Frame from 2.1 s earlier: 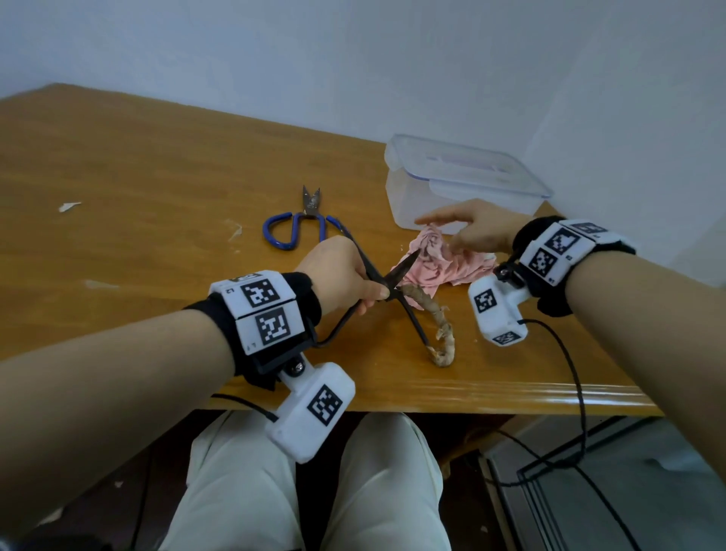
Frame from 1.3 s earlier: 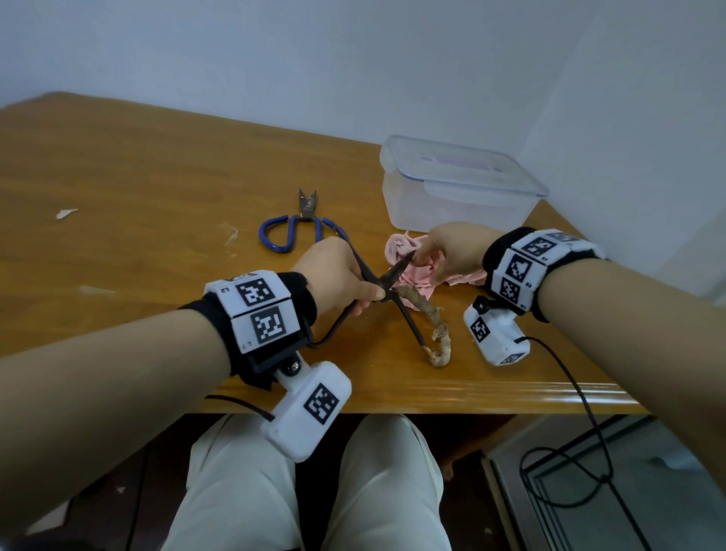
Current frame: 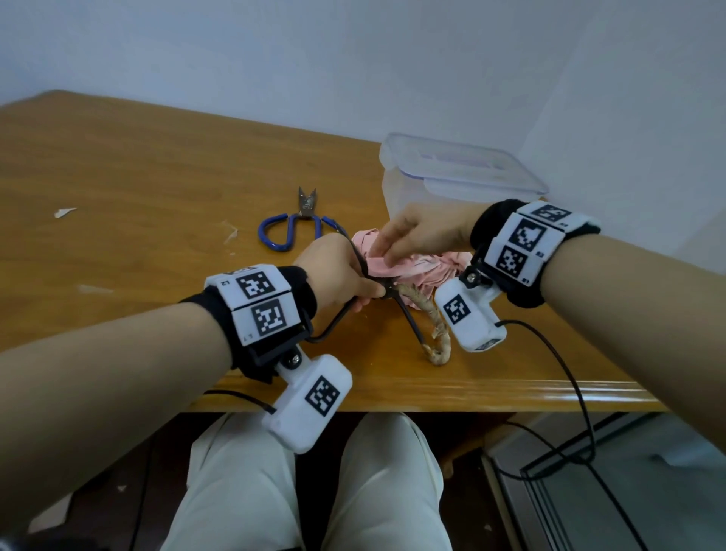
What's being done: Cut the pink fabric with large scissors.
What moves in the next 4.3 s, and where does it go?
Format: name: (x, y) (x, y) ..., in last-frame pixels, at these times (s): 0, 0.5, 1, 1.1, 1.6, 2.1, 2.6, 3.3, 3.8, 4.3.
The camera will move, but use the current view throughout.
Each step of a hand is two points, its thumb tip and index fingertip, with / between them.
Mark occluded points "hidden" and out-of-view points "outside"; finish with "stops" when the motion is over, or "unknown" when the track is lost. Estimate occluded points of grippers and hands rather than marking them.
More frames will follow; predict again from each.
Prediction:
large black scissors: (389, 289) (392, 290) (399, 287) (399, 287) (399, 288) (398, 291) (400, 292) (401, 292) (400, 295) (400, 300)
left hand: (384, 283)/(365, 300) (385, 284)/(364, 300) (395, 282)/(377, 297) (395, 284)/(376, 298) (395, 284)/(376, 299) (395, 287)/(376, 302) (398, 288)/(379, 303) stops
right hand: (371, 266)/(368, 267) (384, 281)/(371, 275) (398, 280)/(390, 273) (401, 278)/(391, 272) (402, 282)/(391, 276) (405, 284)/(392, 279) (408, 282)/(395, 277) (411, 283)/(399, 279) (407, 285)/(397, 281) (394, 294)/(386, 287)

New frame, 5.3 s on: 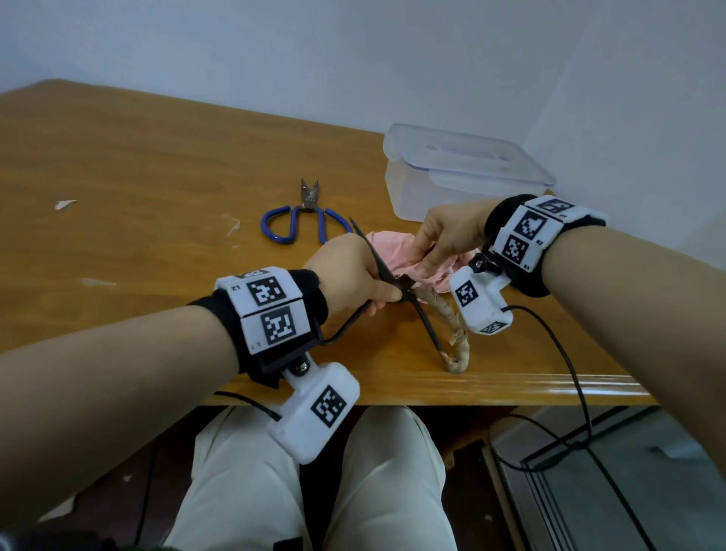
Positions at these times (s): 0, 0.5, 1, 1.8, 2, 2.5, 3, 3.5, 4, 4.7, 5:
large black scissors: (405, 289) (404, 292) (400, 293) (394, 294) (394, 295) (392, 297) (387, 296) (383, 296) (384, 296) (369, 296) (370, 293)
pink fabric: (414, 261) (413, 262) (410, 262) (411, 262) (409, 262) (411, 264) (410, 265) (411, 265) (414, 264) (432, 264) (431, 263)
left hand: (401, 287)/(382, 301) (400, 290)/(382, 303) (396, 291)/(379, 305) (389, 291)/(374, 301) (389, 292)/(372, 301) (386, 294)/(368, 304) (382, 294)/(365, 300) (378, 298)/(363, 302) (380, 297)/(361, 304) (366, 300)/(348, 305) (364, 295)/(348, 302)
right hand: (416, 278)/(396, 264) (414, 281)/(405, 277) (404, 286)/(394, 281) (414, 283)/(406, 280) (404, 286)/(394, 284) (412, 284)/(400, 282) (404, 281)/(396, 282) (408, 284)/(399, 284) (417, 284)/(409, 283) (433, 268)/(432, 268) (427, 238)/(435, 255)

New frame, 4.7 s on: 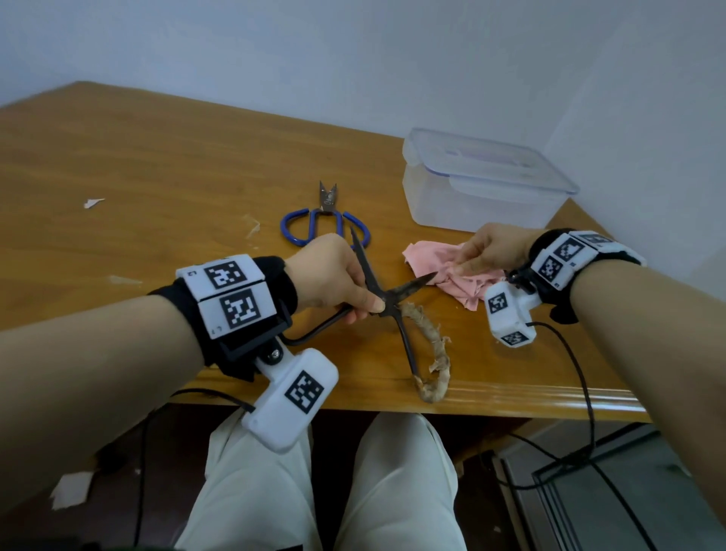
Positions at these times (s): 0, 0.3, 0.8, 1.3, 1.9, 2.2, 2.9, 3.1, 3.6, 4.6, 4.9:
large black scissors: (390, 302) (391, 299) (396, 286) (402, 282) (400, 269) stops
pink fabric: (451, 270) (451, 270) (461, 271) (466, 262) (432, 269) (425, 267) (424, 270) (421, 270) (418, 273) (416, 268) (411, 280)
left hand: (387, 306)/(369, 310) (385, 301)/(369, 307) (388, 288)/(376, 292) (397, 285)/(382, 291) (396, 271)/(381, 281) (398, 269)/(384, 280) (393, 269)/(382, 281) (395, 264)/(383, 279) (393, 266)/(378, 285) (395, 262)/(383, 279) (398, 266)/(385, 276)
right hand: (453, 275)/(452, 275) (447, 244)/(456, 262) (470, 258)/(466, 248) (474, 227)/(481, 228) (438, 231)/(433, 240) (413, 251)/(405, 256) (413, 252)/(408, 256) (412, 254)/(407, 265) (406, 256)/(406, 267) (408, 249)/(405, 260) (386, 255)/(390, 271)

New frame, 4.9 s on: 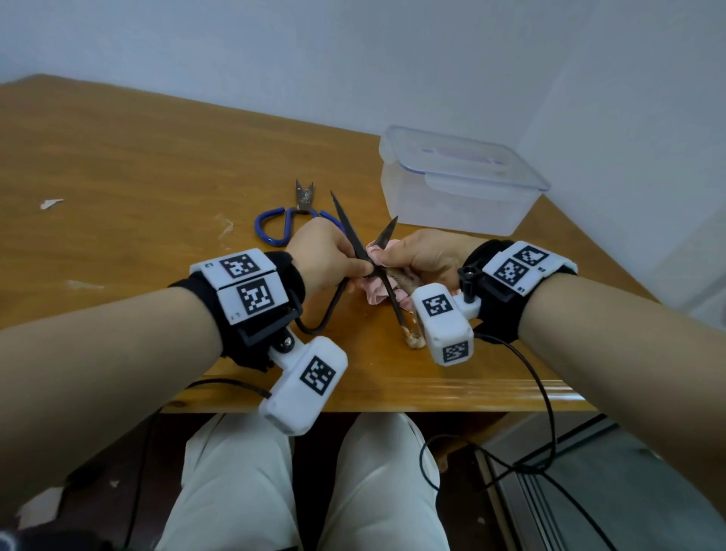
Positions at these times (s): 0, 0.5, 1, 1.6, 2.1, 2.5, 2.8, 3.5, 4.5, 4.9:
large black scissors: (374, 265) (373, 264) (369, 264) (370, 267) (368, 265) (368, 267) (367, 269) (368, 273) (368, 282) (368, 280)
pink fabric: (387, 278) (385, 280) (377, 276) (376, 277) (375, 274) (377, 274) (377, 275) (388, 262) (434, 233) (409, 264)
left hand: (373, 264)/(361, 275) (370, 266)/(361, 276) (368, 266)/(356, 277) (368, 265)/(357, 279) (369, 265)/(352, 281) (367, 267)/(353, 281) (366, 268)/(353, 284) (365, 268)/(351, 290) (363, 278)/(353, 295) (360, 276)/(355, 291)
right hand: (361, 254)/(366, 270) (373, 260)/(374, 262) (371, 258)/(365, 254) (362, 263)/(362, 258) (363, 257)/(366, 259) (367, 259)/(371, 257) (370, 264)/(372, 261) (372, 240)/(378, 253) (476, 172)/(467, 174) (384, 238)/(378, 227)

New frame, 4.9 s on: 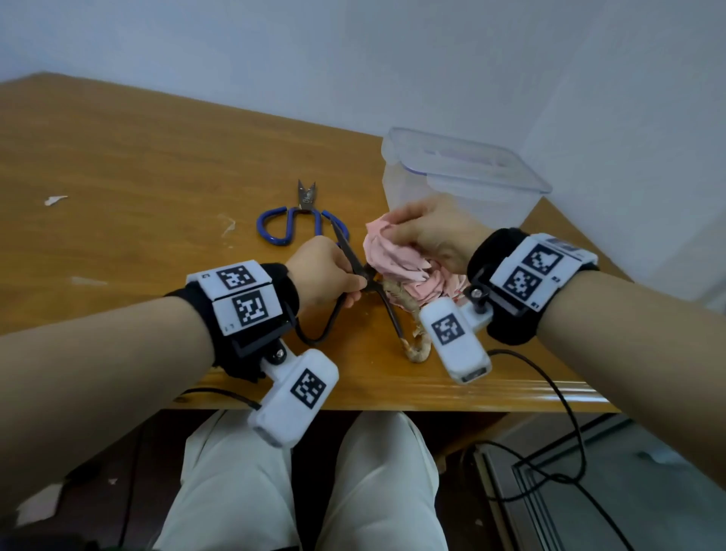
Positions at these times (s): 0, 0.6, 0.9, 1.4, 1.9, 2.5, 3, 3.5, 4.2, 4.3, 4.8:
large black scissors: (370, 279) (375, 276) (378, 273) (355, 232) (349, 208) (354, 175) (328, 182) (344, 209) (376, 255) stops
pink fabric: (411, 264) (396, 268) (398, 264) (415, 236) (397, 275) (407, 271) (407, 271) (407, 271) (406, 242) (407, 252) (405, 262)
left hand: (362, 276)/(356, 290) (367, 275)/(357, 289) (373, 272)/(363, 286) (349, 232)/(345, 248) (338, 209)/(343, 215) (343, 191)/(348, 209) (345, 191)/(348, 198) (341, 207)/(343, 217) (368, 251)/(354, 265) (369, 255)/(357, 265) (371, 256)/(360, 264)
right hand: (386, 238)/(380, 227) (358, 270)/(356, 245) (362, 257)/(364, 243) (421, 200)/(421, 188) (353, 247)/(395, 245) (373, 211)/(379, 233) (358, 259)/(363, 250) (400, 219)/(400, 226) (385, 167)/(385, 139) (366, 207)/(358, 183) (383, 222)/(363, 226)

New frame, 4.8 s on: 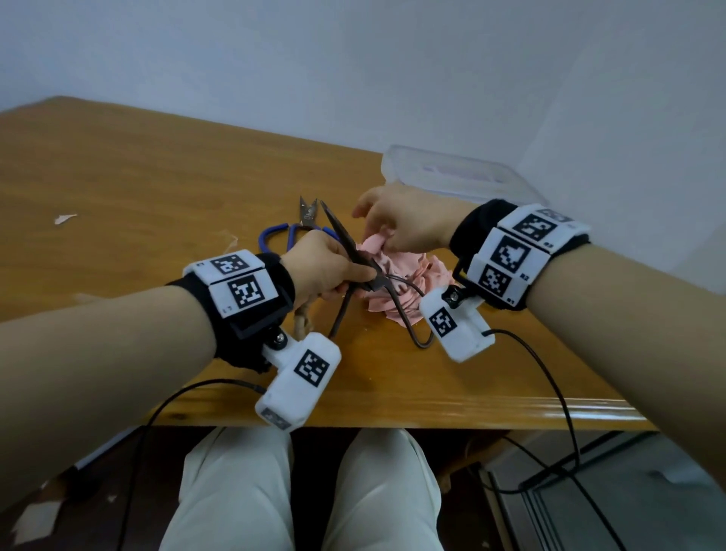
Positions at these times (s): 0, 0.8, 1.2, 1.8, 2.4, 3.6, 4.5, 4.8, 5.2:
large black scissors: (375, 277) (384, 283) (382, 284) (385, 291) (384, 294) (379, 301) stops
left hand: (370, 272)/(359, 280) (378, 278)/(365, 290) (375, 277)/(365, 290) (381, 285)/(371, 294) (378, 288)/(371, 298) (374, 295)/(367, 306) stops
right hand: (381, 238)/(362, 243) (378, 264)/(368, 264) (376, 264)/(367, 263) (375, 275)/(366, 277) (382, 267)/(371, 267) (381, 268)/(372, 269) (387, 259)/(377, 254) (387, 263)/(378, 260) (388, 258)/(380, 251)

